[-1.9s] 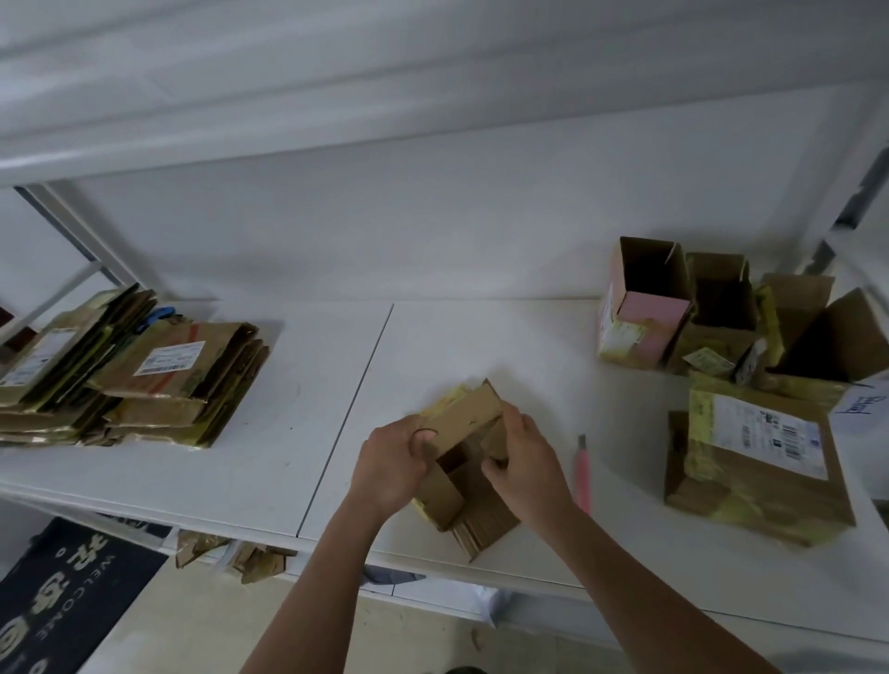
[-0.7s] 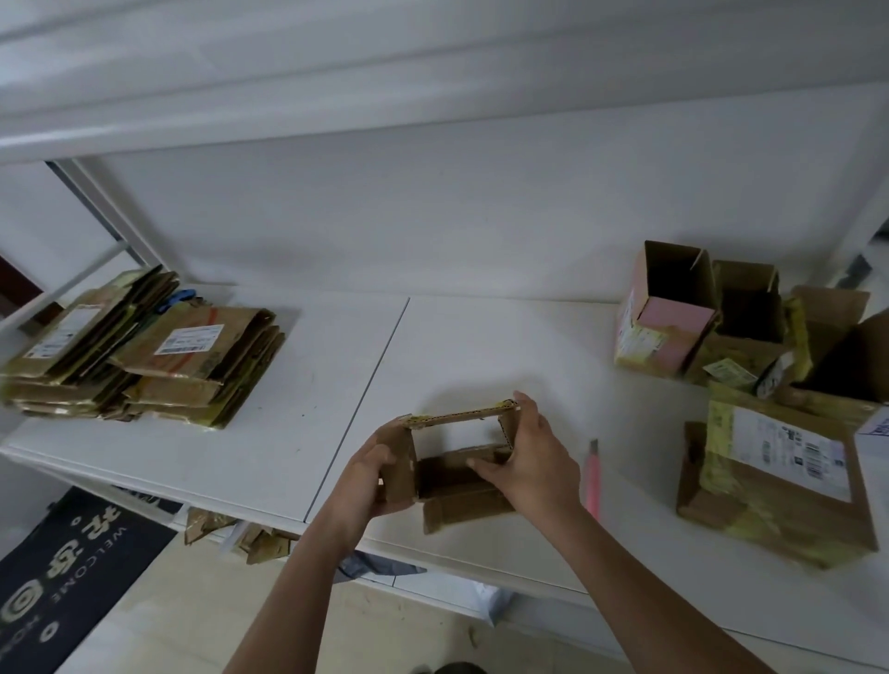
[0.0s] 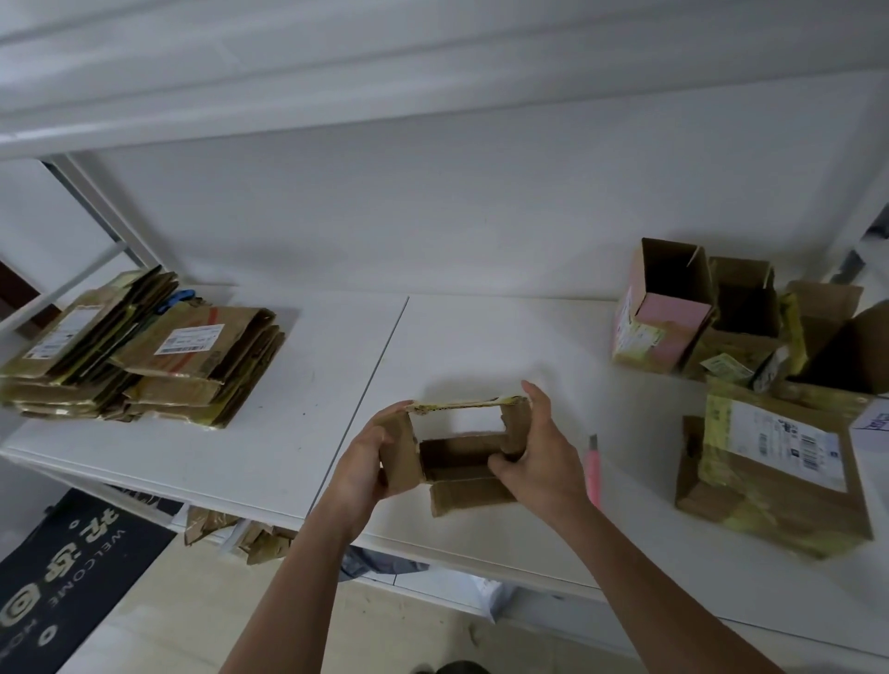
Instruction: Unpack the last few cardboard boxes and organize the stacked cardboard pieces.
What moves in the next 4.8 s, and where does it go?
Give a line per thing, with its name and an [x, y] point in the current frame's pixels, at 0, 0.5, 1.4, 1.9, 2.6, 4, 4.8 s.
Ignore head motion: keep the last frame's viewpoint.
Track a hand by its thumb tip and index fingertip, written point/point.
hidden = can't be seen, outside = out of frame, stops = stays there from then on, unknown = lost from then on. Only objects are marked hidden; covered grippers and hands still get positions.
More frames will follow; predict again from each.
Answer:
small brown cardboard box with orange-marked tape: [453, 456] [446, 487] [450, 491] [377, 413] [172, 340] [197, 343] [197, 343]
brown cardboard box with yellow tape and white label: [774, 468] [774, 468] [774, 468] [774, 468] [774, 468] [774, 468] [734, 457]
left hand: [384, 431]/[414, 404] [378, 508]/[368, 500] [395, 490]/[390, 463] [328, 447]/[328, 446] [118, 372]/[92, 351] [365, 400]/[362, 362] [678, 447]/[657, 440]
right hand: [494, 456]/[519, 383] [507, 515]/[466, 498] [454, 500]/[462, 479] [386, 439]/[438, 382] [198, 341]/[203, 317] [383, 400]/[386, 350] [751, 477]/[840, 483]

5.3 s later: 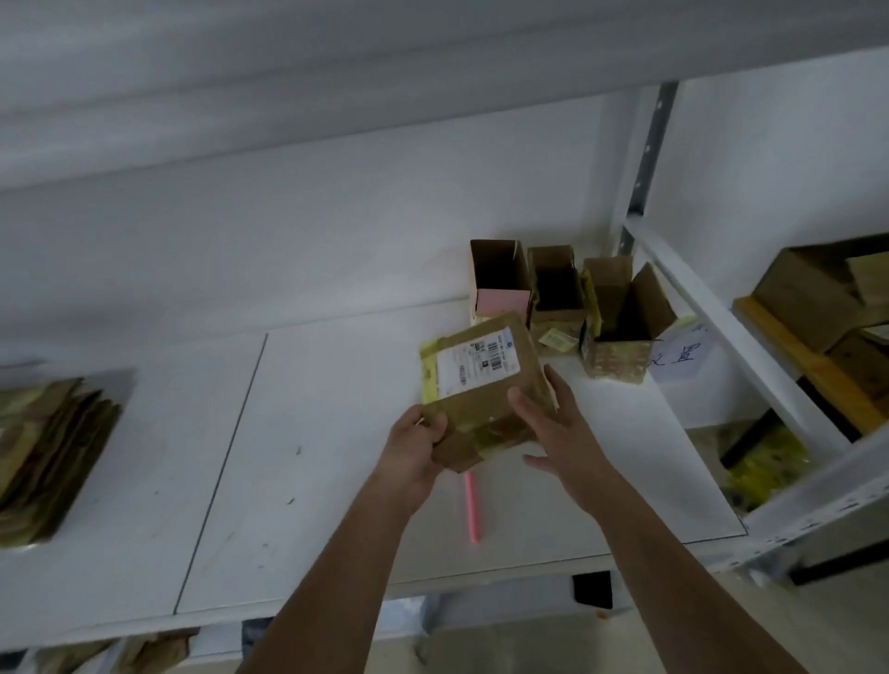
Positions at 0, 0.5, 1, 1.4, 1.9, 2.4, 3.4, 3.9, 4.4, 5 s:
brown cardboard box with yellow tape and white label: [486, 389] [330, 488] [349, 488] [348, 496] [341, 501] [343, 498] [346, 496] [366, 499] [378, 503] [375, 505]
pink utility knife: [472, 503] [472, 503] [472, 503] [463, 468] [368, 445] [362, 446] [418, 532] [488, 520] [484, 472] [478, 480]
left hand: [443, 419]/[452, 410] [293, 489]/[290, 492] [333, 481]/[331, 472] [335, 487]/[323, 485] [341, 487]/[332, 490] [341, 485]/[336, 488] [345, 486]/[335, 492] [357, 475]/[336, 427] [376, 477]/[350, 440] [386, 493]/[350, 441]
right hand: [509, 390]/[536, 363] [329, 524]/[335, 442] [477, 477]/[444, 446] [473, 452]/[473, 451] [339, 436]/[338, 436] [338, 439]/[346, 447] [382, 520]/[391, 532] [449, 499]/[453, 496] [454, 448]/[456, 456] [442, 457]/[445, 468]

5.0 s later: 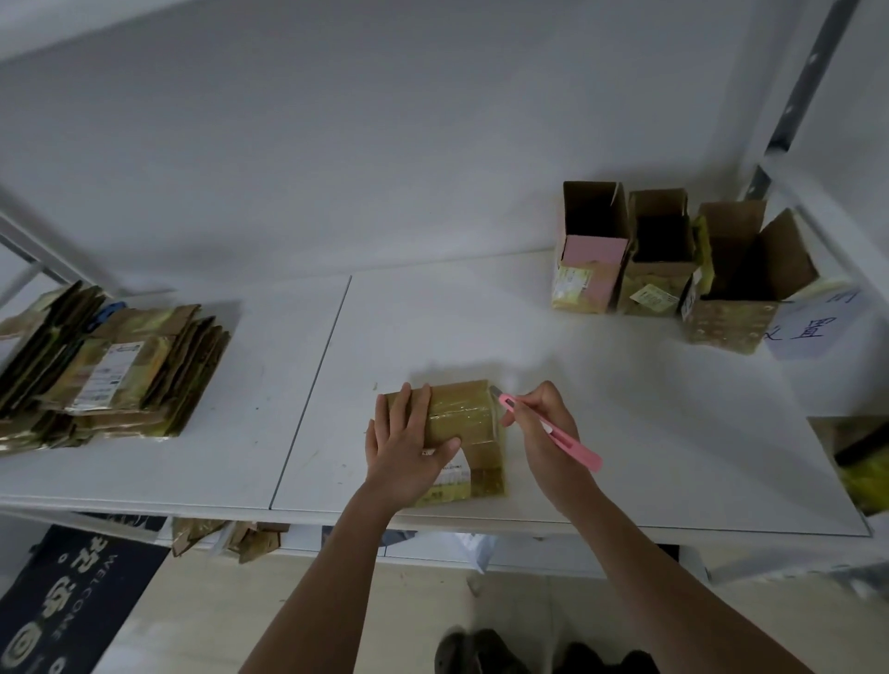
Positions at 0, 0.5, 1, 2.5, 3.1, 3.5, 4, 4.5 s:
brown cardboard box with yellow tape and white label: [444, 441] [448, 440] [462, 456] [463, 458] [474, 447] [472, 455] [445, 456] [447, 454]
pink utility knife: [550, 432] [562, 471] [588, 469] [568, 441] [619, 477] [589, 460] [555, 425] [555, 425]
left hand: [455, 434]/[423, 381] [456, 432]/[425, 380] [461, 415]/[407, 389] [472, 451]/[430, 388] [486, 432]/[426, 400] [444, 417]/[429, 437] [437, 439]/[437, 450] [429, 441]/[433, 444]
right hand: [513, 405]/[516, 416] [522, 439]/[527, 453] [554, 437]/[555, 441] [528, 414]/[534, 427] [580, 441]/[581, 449] [610, 431]/[587, 396] [436, 434]/[462, 383] [436, 433]/[458, 391]

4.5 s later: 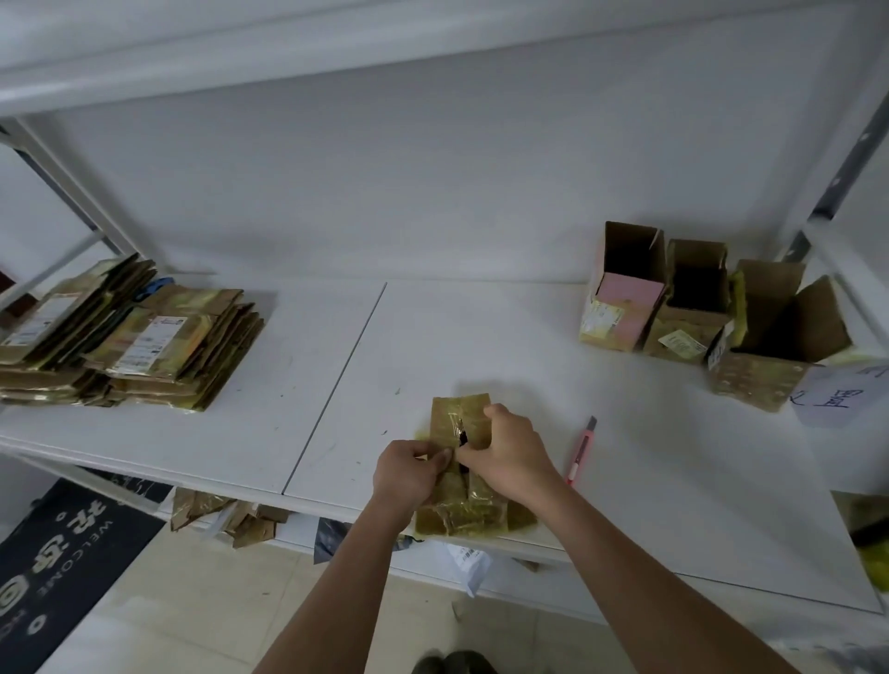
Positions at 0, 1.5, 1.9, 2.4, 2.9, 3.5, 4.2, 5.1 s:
brown cardboard box with yellow tape and white label: [464, 466] [449, 448] [443, 419] [424, 465] [429, 469] [420, 472] [223, 399] [167, 348]
left hand: [448, 450]/[451, 454] [410, 400]/[423, 406] [411, 419]/[379, 384] [364, 476]/[368, 486] [397, 486]/[384, 447] [365, 460]/[357, 454] [190, 440]/[149, 443] [159, 377]/[145, 363]
right hand: [457, 443]/[482, 406] [492, 402]/[505, 417] [498, 401]/[498, 424] [497, 505]/[465, 485] [441, 478]/[448, 433] [433, 486]/[435, 435] [251, 412]/[264, 369] [194, 343]/[204, 335]

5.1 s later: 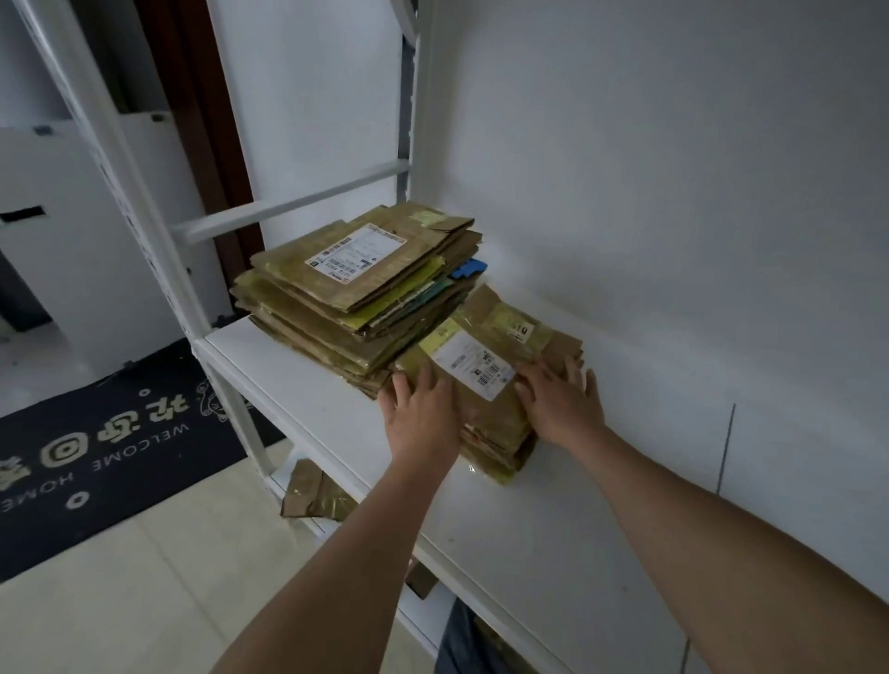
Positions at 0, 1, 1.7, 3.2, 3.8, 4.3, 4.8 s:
brown cardboard box with yellow tape and white label: [486, 368] [524, 344] stops
left hand: [472, 406]/[450, 371] outside outside outside outside outside outside
right hand: [518, 378]/[516, 365] outside outside outside outside outside outside

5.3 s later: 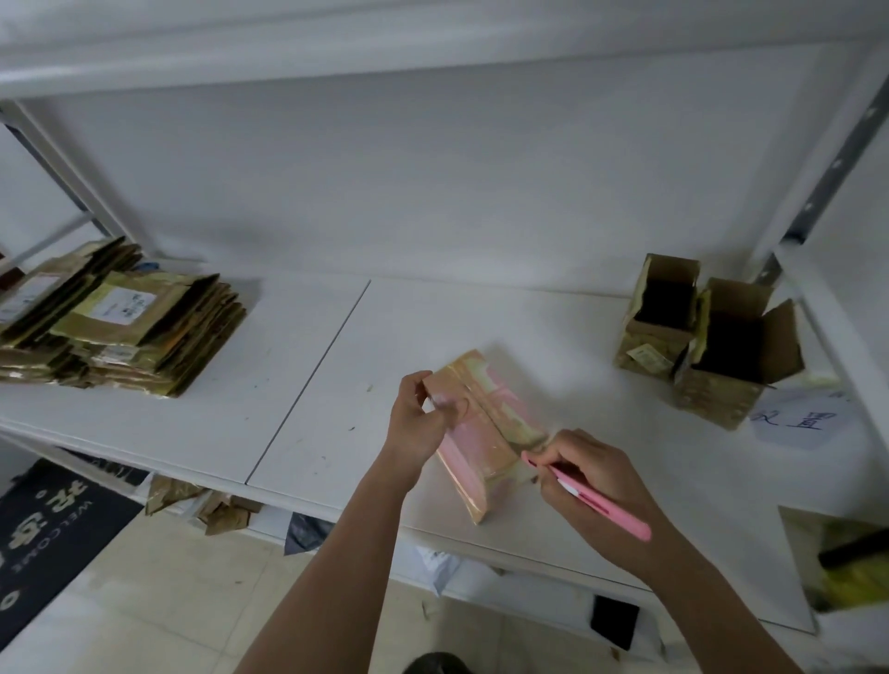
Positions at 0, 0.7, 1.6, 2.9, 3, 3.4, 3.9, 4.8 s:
pink cardboard box: [482, 434] [487, 430] [487, 430] [449, 446] [446, 442] [454, 438] stops
pink utility knife: [589, 496] [618, 444] [601, 450] [560, 470] [555, 445] [558, 470] [564, 461] [563, 462]
left hand: [458, 402]/[437, 377] [472, 400]/[471, 370] [490, 432]/[472, 366] [433, 399]/[396, 406] [436, 403]/[378, 405] [449, 400]/[421, 371] [465, 437]/[443, 366] [462, 442]/[444, 366]
right hand: [537, 473]/[538, 478] [590, 416]/[576, 407] [567, 420]/[567, 429] [528, 423]/[529, 422] [523, 406]/[525, 407] [527, 428]/[528, 433] [531, 420]/[532, 431] [535, 419]/[534, 432]

